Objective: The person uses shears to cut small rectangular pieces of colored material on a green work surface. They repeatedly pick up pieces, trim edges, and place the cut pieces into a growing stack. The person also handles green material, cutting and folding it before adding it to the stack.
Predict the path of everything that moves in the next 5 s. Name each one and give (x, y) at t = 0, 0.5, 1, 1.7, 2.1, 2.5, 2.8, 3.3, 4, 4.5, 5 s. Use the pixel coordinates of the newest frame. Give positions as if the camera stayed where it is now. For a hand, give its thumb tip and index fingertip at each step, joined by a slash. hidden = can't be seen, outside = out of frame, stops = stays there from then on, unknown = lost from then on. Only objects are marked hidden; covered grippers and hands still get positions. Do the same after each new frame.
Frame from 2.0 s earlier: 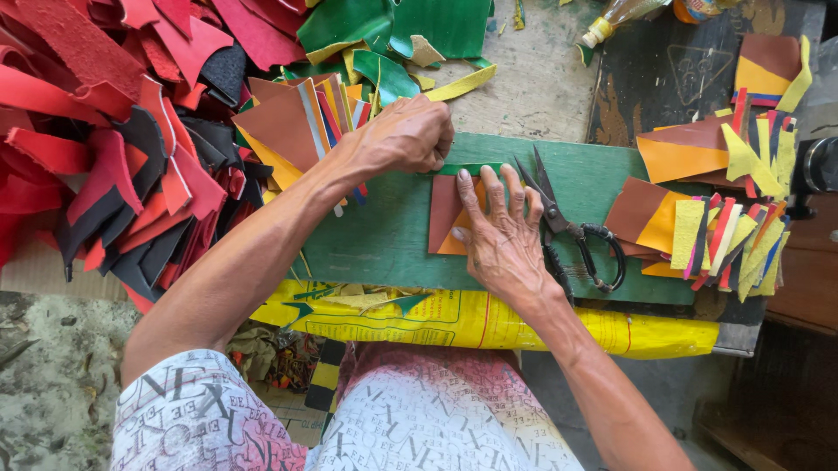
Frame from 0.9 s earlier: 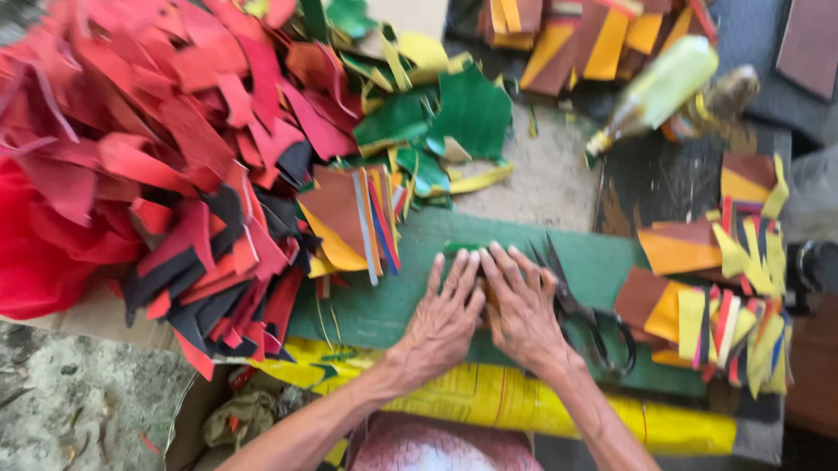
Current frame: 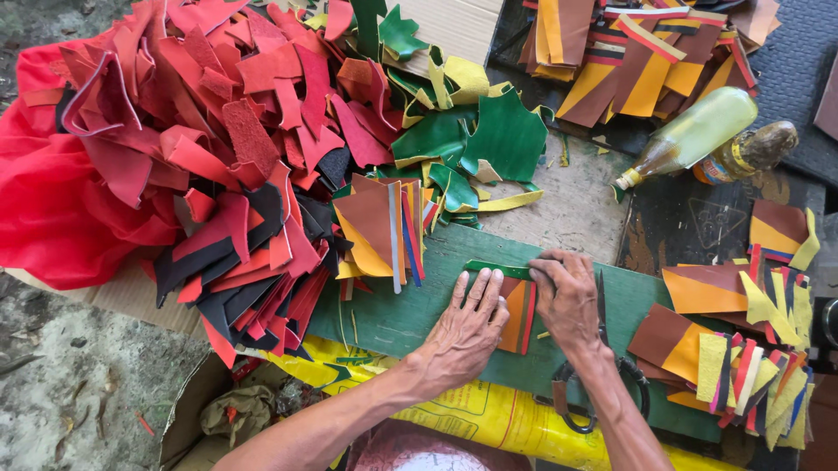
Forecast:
left hand: (492, 334)/(500, 299) (488, 333)/(500, 298) (493, 331)/(501, 296) (493, 336)/(508, 300) (494, 335)/(509, 299) (496, 331)/(507, 298) (490, 327)/(504, 292) (489, 331)/(503, 298) (490, 332)/(498, 304) (485, 280)/(492, 266) (490, 277)/(499, 261)
right hand: (536, 272)/(534, 260) (536, 269)/(515, 261) (538, 270)/(503, 259) (550, 264)/(499, 256) (544, 255)/(499, 257) (545, 259)/(500, 259) (540, 260)/(498, 256) (519, 272)/(504, 258) (522, 283)/(508, 276) (520, 280)/(512, 269) (519, 290)/(516, 271)

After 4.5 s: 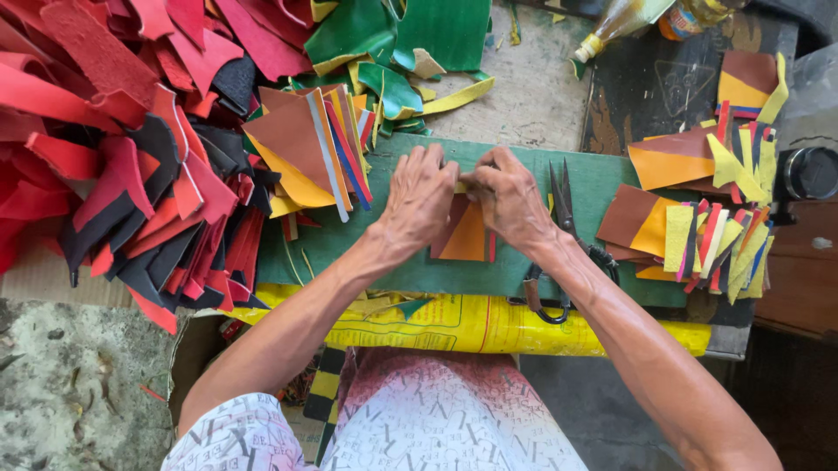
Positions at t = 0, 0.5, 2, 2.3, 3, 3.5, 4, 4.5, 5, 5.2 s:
green leather strip with yellow backing: (461, 186) (464, 196) (778, 76) stops
brown and orange leather patch with red stripe: (463, 228) (462, 234) (743, 75) stops
brown and yellow leather patch with gray stripe: (297, 150) (297, 150) (297, 150) (308, 143) (458, 213) (465, 222) (482, 210) (459, 221) stops
left hand: (441, 199)/(446, 182) (443, 194)/(449, 175) (303, 134)/(278, 75) (307, 151)/(291, 68) (437, 146)/(450, 110) (468, 200)/(478, 163) (462, 230)/(451, 200) (437, 218)/(430, 217) stops
right hand: (476, 192)/(466, 181) (476, 203)/(471, 184) (731, 148)/(729, 142) (496, 232)/(496, 210) (515, 243)/(515, 228) (564, 272)/(568, 256) (500, 226)/(509, 198) (494, 257)/(493, 228) (497, 246)/(494, 222) (484, 209)/(490, 186)

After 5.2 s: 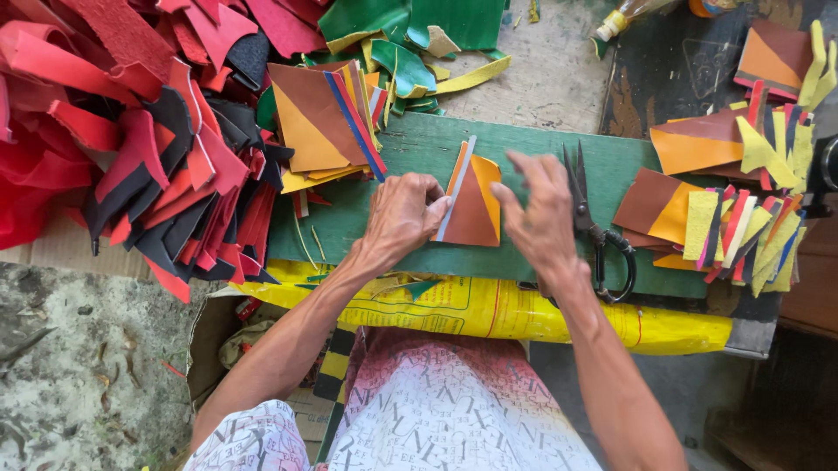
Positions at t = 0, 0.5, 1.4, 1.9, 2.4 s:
brown and yellow leather patch with gray stripe: (471, 203) (480, 207) (466, 209) (468, 228) (472, 238)
black metal shears: (583, 217) (583, 217) (593, 230) (547, 274) (521, 268)
left hand: (450, 200)/(440, 203) (480, 221)/(501, 192) (487, 204)/(496, 189) (504, 226)/(515, 204) (506, 237)/(517, 215)
right hand: (498, 191)/(505, 168) (531, 200)/(524, 189) (578, 290)/(596, 258) (513, 325)/(513, 327) (494, 302)/(500, 304)

